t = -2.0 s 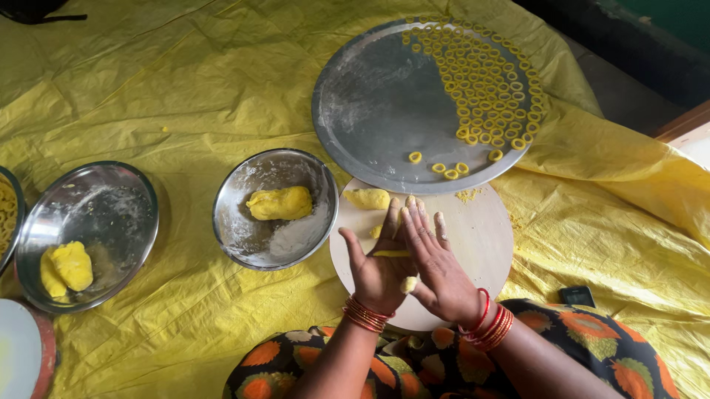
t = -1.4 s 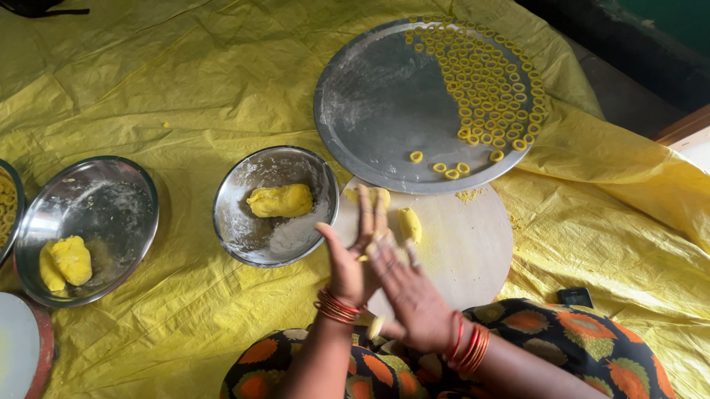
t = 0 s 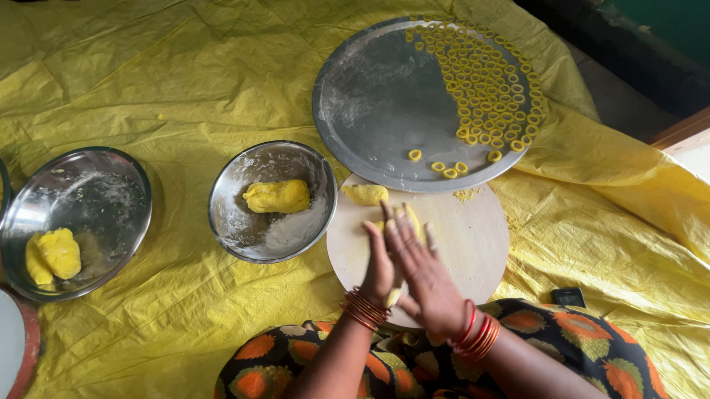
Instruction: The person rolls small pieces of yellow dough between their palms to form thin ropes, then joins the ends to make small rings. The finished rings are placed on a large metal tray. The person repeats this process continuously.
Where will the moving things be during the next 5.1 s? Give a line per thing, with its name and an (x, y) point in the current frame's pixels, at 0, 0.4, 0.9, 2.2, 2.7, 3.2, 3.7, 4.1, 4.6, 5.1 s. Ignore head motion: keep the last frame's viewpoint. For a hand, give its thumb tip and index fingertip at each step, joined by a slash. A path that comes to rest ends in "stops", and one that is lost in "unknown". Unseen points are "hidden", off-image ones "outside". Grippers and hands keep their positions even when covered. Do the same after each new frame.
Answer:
yellow dough rope shaped into a ring: (390, 256) (373, 252) (351, 252) (342, 267) (372, 266) (390, 256) (379, 245) (375, 242) (405, 227) (413, 222)
left hand: (359, 224)/(382, 199) (328, 224)/(392, 191) (297, 221)/(352, 176) (291, 223)/(339, 177) (328, 222)/(377, 187) (358, 224)/(403, 198) (343, 224)/(392, 195) (323, 220)/(375, 194) (392, 238)/(396, 210) (389, 222)/(387, 207)
right hand: (389, 294)/(395, 223) (370, 310)/(381, 233) (369, 338)/(369, 252) (366, 352)/(358, 263) (376, 318)/(386, 233) (387, 295)/(402, 215) (383, 299)/(391, 218) (401, 257)/(400, 234) (431, 228)/(431, 217) (435, 227)/(431, 217)

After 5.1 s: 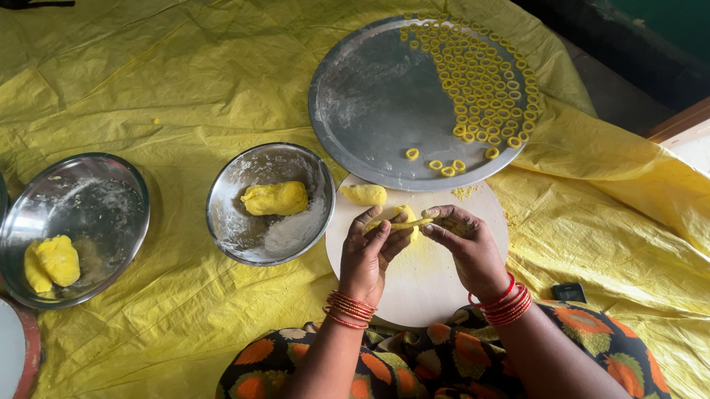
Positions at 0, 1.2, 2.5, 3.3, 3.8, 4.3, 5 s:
yellow dough rope shaped into a ring: (408, 224) (417, 227) (411, 238) (409, 235) (409, 234) (407, 231) (452, 208)
left hand: (384, 224)/(381, 209) (405, 236)/(407, 223) (400, 237)/(401, 225) (400, 231)/(401, 222) (400, 229)/(407, 236) (395, 229)/(400, 228) (408, 235)/(390, 214)
right hand: (430, 229)/(426, 218) (428, 228)/(421, 217) (417, 248)/(415, 231) (420, 238)/(417, 223) (420, 235)/(418, 217) (426, 224)/(420, 212) (439, 214)/(446, 210)

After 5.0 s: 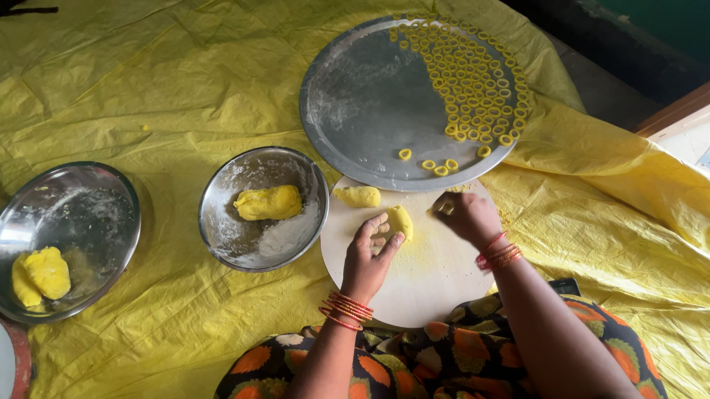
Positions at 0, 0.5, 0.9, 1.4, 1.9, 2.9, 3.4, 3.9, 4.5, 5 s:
yellow dough rope shaped into a ring: (446, 207) (465, 165) stops
short yellow dough log: (402, 224) (402, 224) (402, 227) (401, 235) (395, 246) (408, 239) (408, 245) (394, 243) (363, 252) (333, 261)
yellow dough rope shaped into a ring: hidden hidden hidden hidden hidden hidden (414, 218) (409, 231) (403, 246) (402, 232)
tiny yellow dough lump: hidden hidden hidden hidden hidden hidden hidden (364, 218) (363, 238) hidden
left hand: (402, 236)/(385, 215) (401, 236)/(386, 215) (397, 234)/(381, 214) (377, 228)/(366, 211) (377, 247)/(381, 231) (394, 232)/(394, 220) (392, 230)/(395, 223) (361, 218)/(362, 211) (371, 243)/(365, 229) (367, 211)/(360, 204)
right hand: (433, 214)/(441, 210) (425, 222)/(433, 212) (405, 243)/(418, 222) (425, 236)/(414, 217) (411, 235)/(411, 222) (405, 242)/(403, 221) (418, 224)/(414, 216) (402, 259)/(402, 250) (406, 251)/(401, 242) (415, 238)/(398, 218)

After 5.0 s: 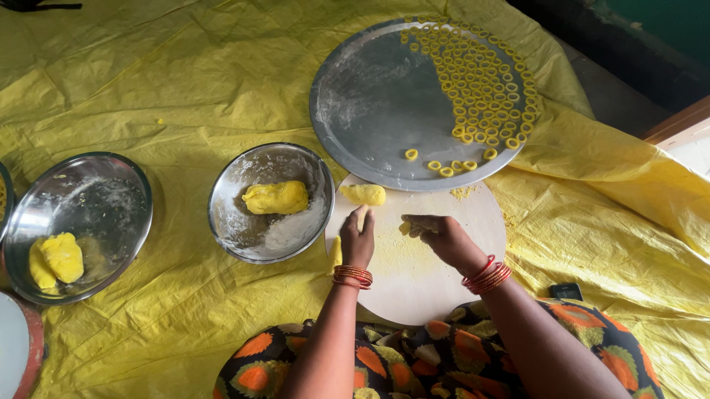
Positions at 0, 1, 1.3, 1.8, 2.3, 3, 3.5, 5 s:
yellow dough rope shaped into a ring: (407, 228) (366, 251) (401, 246) (355, 263) (379, 254) hidden hidden (337, 252)
left hand: (373, 207)/(366, 200) (321, 220)/(350, 181) (359, 231)/(392, 198) (298, 220)/(335, 177) (335, 221)/(368, 190) (309, 210)/(341, 184) (325, 214)/(380, 192) (292, 218)/(348, 173)
right hand: (420, 234)/(403, 215) (372, 302)/(377, 245) (409, 249)/(415, 204) (369, 340)/(365, 260) (378, 302)/(390, 227) (370, 333)/(363, 251) (370, 311)/(373, 233) (358, 338)/(357, 249)

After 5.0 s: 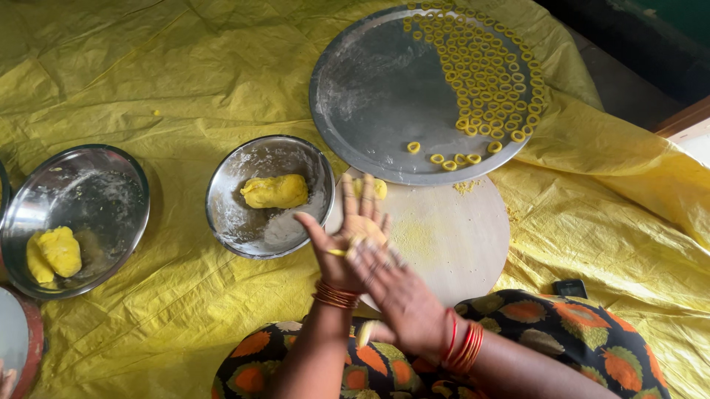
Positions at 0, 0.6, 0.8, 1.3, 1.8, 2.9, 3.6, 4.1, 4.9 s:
yellow dough rope shaped into a ring: (337, 253) (333, 254) (366, 239) (341, 248) (347, 244) (362, 232) (361, 227) (365, 226) (416, 260)
left hand: (292, 217)/(349, 172) (289, 215)/(347, 169) (315, 216)/(386, 180) (301, 212)/(360, 168) (309, 212)/(372, 179) (294, 216)/(358, 169) (311, 217)/(374, 180) (320, 210)/(385, 188) (384, 216)/(436, 223)
right hand: (358, 340)/(358, 249) (355, 346)/(351, 259) (377, 296)/(384, 210) (362, 347)/(356, 256) (363, 335)/(361, 249) (379, 297)/(385, 214) (372, 300)/(381, 219) (370, 298)/(377, 222) (416, 248)/(403, 215)

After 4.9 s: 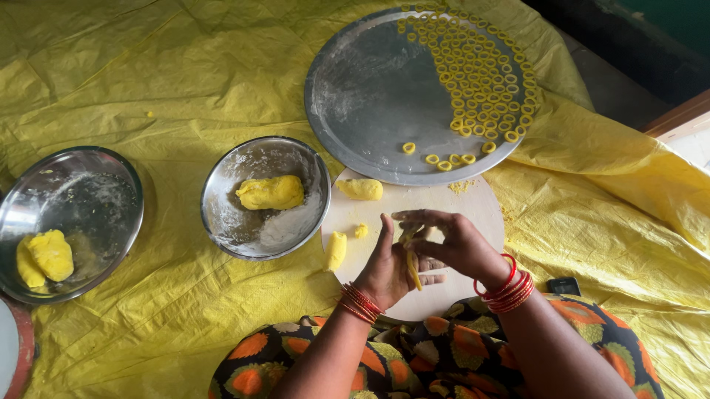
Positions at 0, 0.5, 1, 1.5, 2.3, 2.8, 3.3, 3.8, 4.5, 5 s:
yellow dough rope shaped into a ring: (412, 260) (422, 224) (409, 224) (409, 225) (415, 226) (417, 243) (405, 227) (412, 232) stops
left hand: (380, 217)/(431, 224) (420, 239)/(420, 235) (394, 225)/(401, 213) (395, 226)/(398, 213) (413, 235)/(412, 225) (412, 242)/(416, 244) (400, 222)/(402, 221) (402, 224)/(408, 227) (401, 225)/(402, 219) (402, 227)/(403, 221)
right hand: (412, 249)/(398, 215) (429, 219)/(426, 201) (426, 225)/(420, 216) (419, 245)/(414, 219) (423, 235)/(416, 218) (426, 248)/(415, 218) (420, 228)/(419, 212) (419, 233)/(416, 216) (423, 229)/(417, 214) (421, 235)/(415, 221)

